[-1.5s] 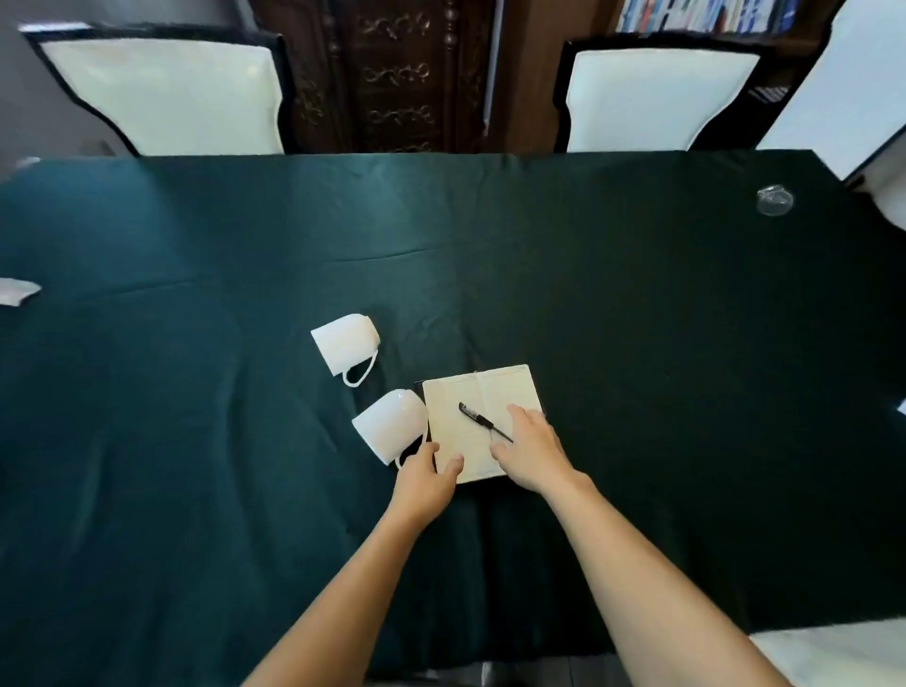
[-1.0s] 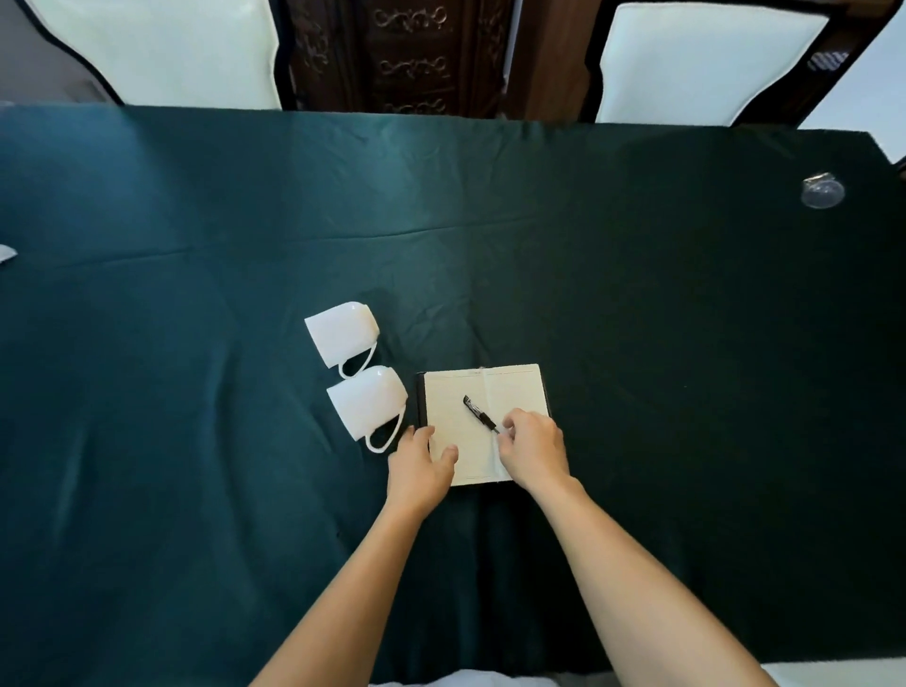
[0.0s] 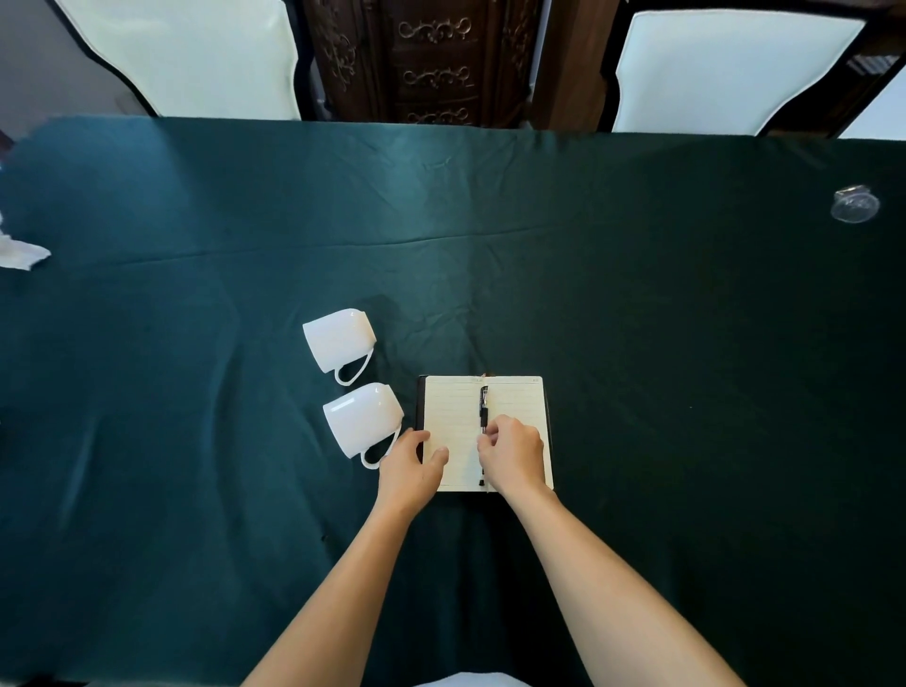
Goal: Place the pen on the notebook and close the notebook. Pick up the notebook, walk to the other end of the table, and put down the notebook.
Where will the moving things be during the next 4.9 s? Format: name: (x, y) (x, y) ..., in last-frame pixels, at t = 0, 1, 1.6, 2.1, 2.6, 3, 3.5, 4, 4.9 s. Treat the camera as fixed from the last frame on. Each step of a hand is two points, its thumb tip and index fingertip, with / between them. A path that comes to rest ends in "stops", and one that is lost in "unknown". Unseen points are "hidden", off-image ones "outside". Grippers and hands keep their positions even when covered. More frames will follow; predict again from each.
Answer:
brown notebook: (484, 433) (495, 431) (522, 441) (503, 437) (508, 497) outside hidden hidden hidden
left hand: (442, 446)/(427, 430) (436, 418)/(434, 405) (510, 471)/(512, 458) (492, 363)/(491, 336) (470, 459)/(488, 457) outside unknown
right hand: (486, 433)/(487, 434) (552, 424)/(550, 433) (533, 449)/(540, 441) (526, 458)/(528, 435) (510, 567)/(521, 527) outside unknown

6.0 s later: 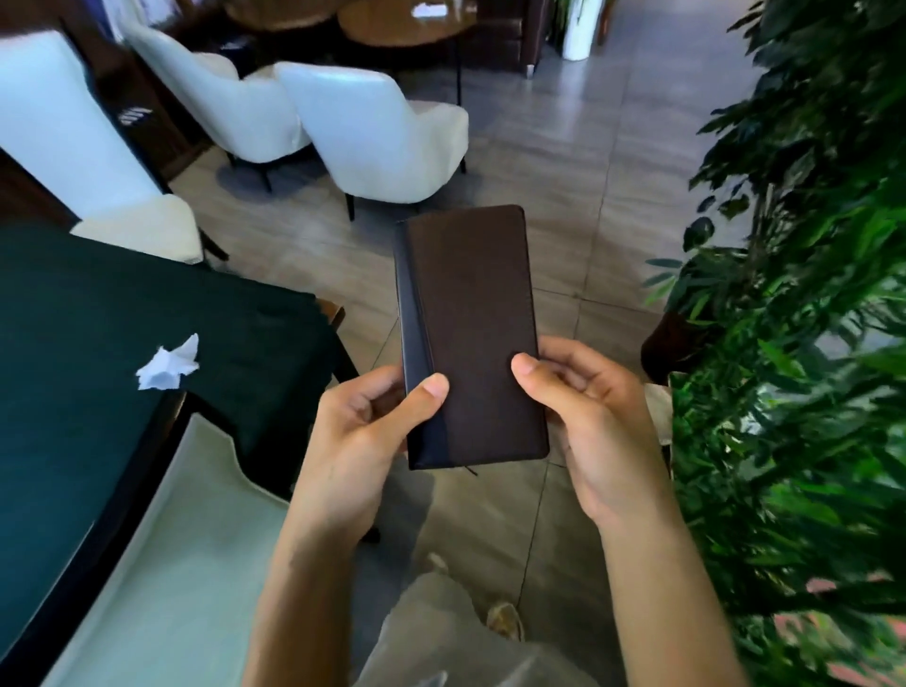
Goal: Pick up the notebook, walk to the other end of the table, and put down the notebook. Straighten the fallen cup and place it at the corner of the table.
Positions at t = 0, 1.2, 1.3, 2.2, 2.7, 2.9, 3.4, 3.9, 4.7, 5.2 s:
brown notebook: (471, 337) (227, 230) (220, 246) (238, 310) (235, 305) (238, 309) hidden hidden hidden hidden
left hand: (433, 380)/(452, 373) (221, 246)/(241, 255) (218, 262)/(232, 265) (247, 319)/(238, 336) (233, 323)/(230, 339) (146, 325)/(144, 342) outside unknown
right hand: (522, 367)/(514, 350) (256, 228)/(259, 223) (247, 242)/(250, 236) (261, 309)/(265, 310) (243, 306)/(226, 286) (187, 300)/(151, 275) outside outside outside outside

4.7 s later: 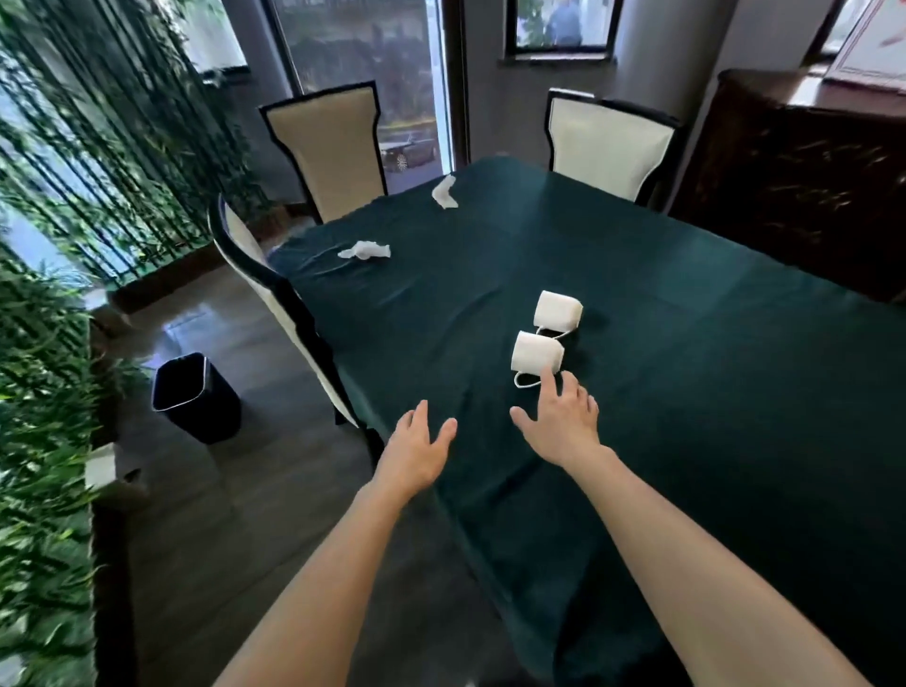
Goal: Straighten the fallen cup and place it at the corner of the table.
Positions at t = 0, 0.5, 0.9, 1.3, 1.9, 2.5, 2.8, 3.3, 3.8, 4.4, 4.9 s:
white cup: (538, 356) (538, 356) (538, 356) (529, 356) (483, 343) (455, 371) stops
left hand: (451, 420)/(419, 401) (474, 348)/(477, 368) (501, 326)/(504, 347) (504, 319)/(508, 343) (458, 319)/(474, 334) (431, 349)/(442, 366) (431, 348)/(440, 366) (503, 290)/(507, 304) (527, 289)/(528, 310) (534, 285)/(543, 302) (529, 285)/(537, 299)
right hand: (516, 406)/(549, 370) (523, 376)/(546, 340) (530, 368)/(540, 323) (520, 371)/(531, 336) (460, 354)/(494, 326) (440, 383)/(467, 354) (448, 389)/(480, 353) (517, 327)/(547, 301) (544, 325)/(565, 287) (536, 316)/(567, 296) (530, 321)/(567, 294)

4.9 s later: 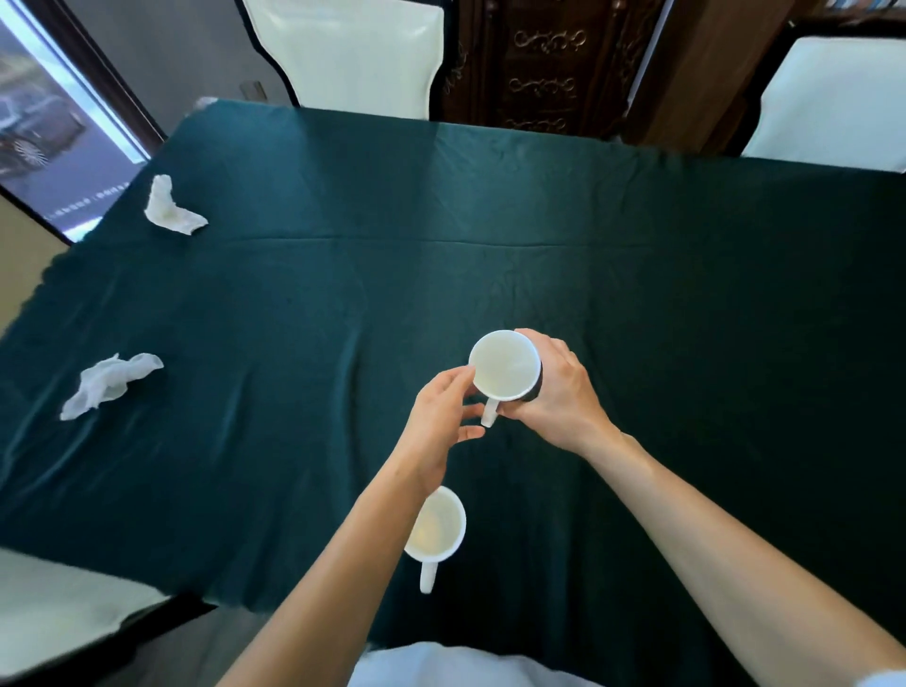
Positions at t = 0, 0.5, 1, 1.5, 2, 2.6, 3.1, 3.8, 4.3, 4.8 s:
white cup: (435, 525) (435, 525) (435, 525) (435, 525) (435, 525) (435, 528) (225, 586) outside outside outside
white cup: (505, 367) (525, 481) (512, 526) (508, 525) (505, 532) (511, 536) (380, 532) outside outside outside
left hand: (474, 369)/(486, 373) (503, 550)/(502, 497) (495, 594)/(499, 546) (496, 583)/(505, 553) (475, 585)/(485, 568) (437, 569)/(456, 582) (197, 650)/outside outside outside outside
right hand: (494, 407)/(510, 338) (514, 532)/(532, 449) (508, 571)/(517, 499) (504, 573)/(515, 498) (516, 594)/(530, 496) (498, 585)/(484, 606) (349, 616)/(332, 627) outside outside outside

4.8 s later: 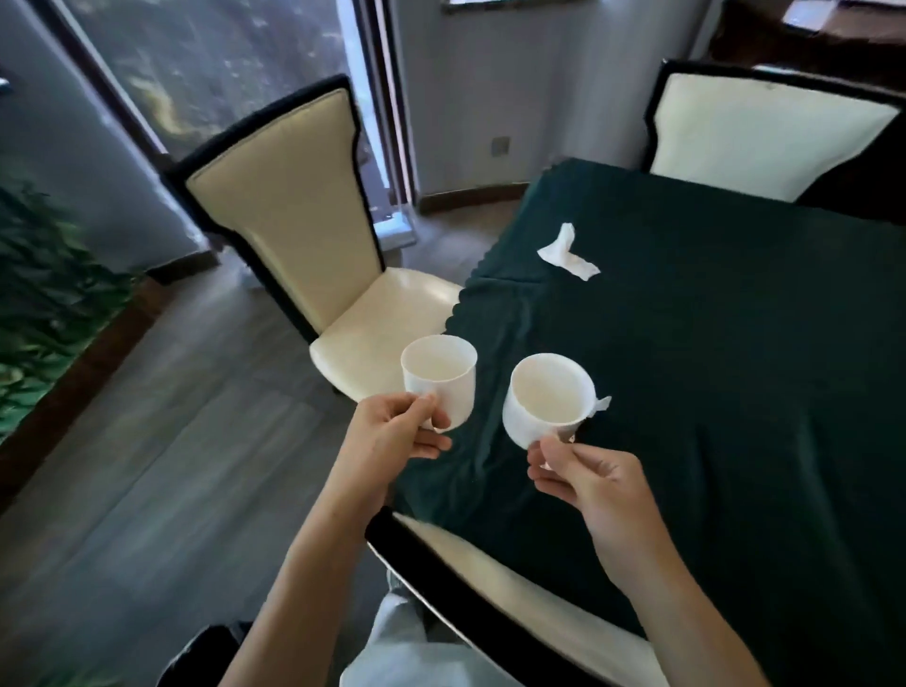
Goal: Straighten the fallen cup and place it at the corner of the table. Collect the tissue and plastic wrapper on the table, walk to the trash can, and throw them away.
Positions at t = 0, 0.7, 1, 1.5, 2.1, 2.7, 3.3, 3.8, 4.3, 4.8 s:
white cup: (439, 380) (436, 399) (448, 400) (452, 421) stops
white cup: (548, 401) (504, 428) (507, 428) (506, 441) (505, 459) stops
crumpled white tissue: (600, 405) (600, 405) (600, 405) (600, 405) (600, 405) (566, 411) (547, 379) (534, 341) (517, 323) (508, 277)
crumpled white tissue: (566, 255) (566, 255) (566, 255) (566, 255) (566, 255) (566, 255) (566, 255) (565, 252) (560, 261) (545, 323)
left hand: (431, 393)/(446, 423) (429, 400)/(427, 423) (440, 412)/(446, 430) (440, 445)/(439, 465) (435, 419)/(419, 435) (545, 400)/(544, 400) (553, 360)/(555, 353) (532, 319)/(530, 323) (514, 328)/(516, 315) (503, 280)/(509, 269)
right hand: (547, 441)/(527, 461) (491, 435)/(480, 450) (487, 440)/(487, 446) (481, 470)/(480, 469) (496, 502)/(506, 505) (552, 411)/(557, 402) (561, 349)/(549, 351) (560, 283)/(550, 286) (578, 264)/(566, 262) (559, 305)/(551, 305)

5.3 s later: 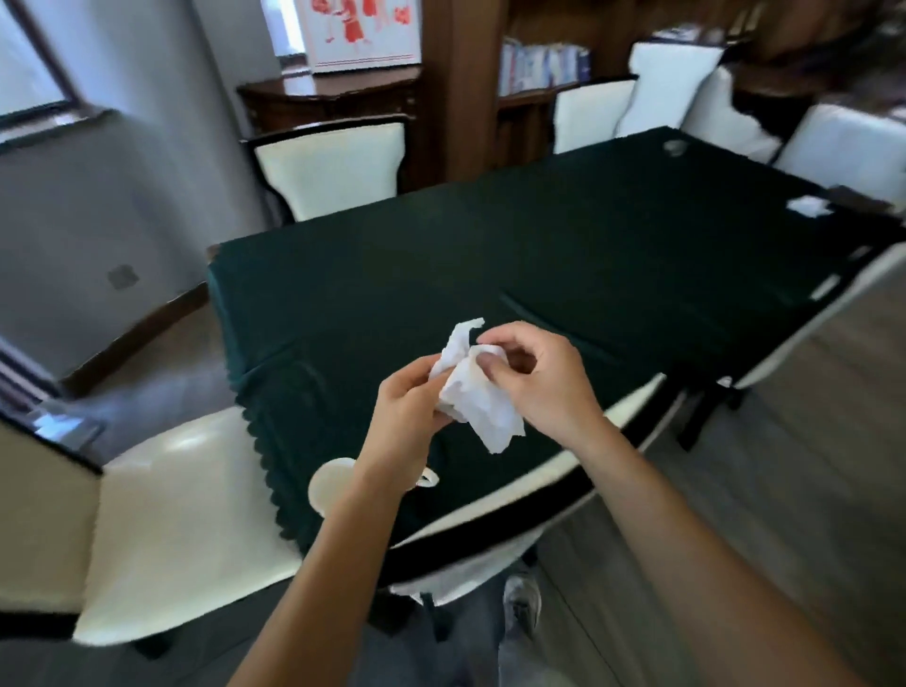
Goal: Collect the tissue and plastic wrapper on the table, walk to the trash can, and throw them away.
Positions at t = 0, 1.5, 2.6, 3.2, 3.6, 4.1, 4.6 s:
crumpled white tissue: (457, 364) outside outside outside outside outside outside
crumpled white tissue: (484, 401) outside outside outside outside outside outside
left hand: (462, 384)/(480, 379) outside outside outside outside outside outside
right hand: (486, 358)/(477, 347) outside outside outside outside outside outside

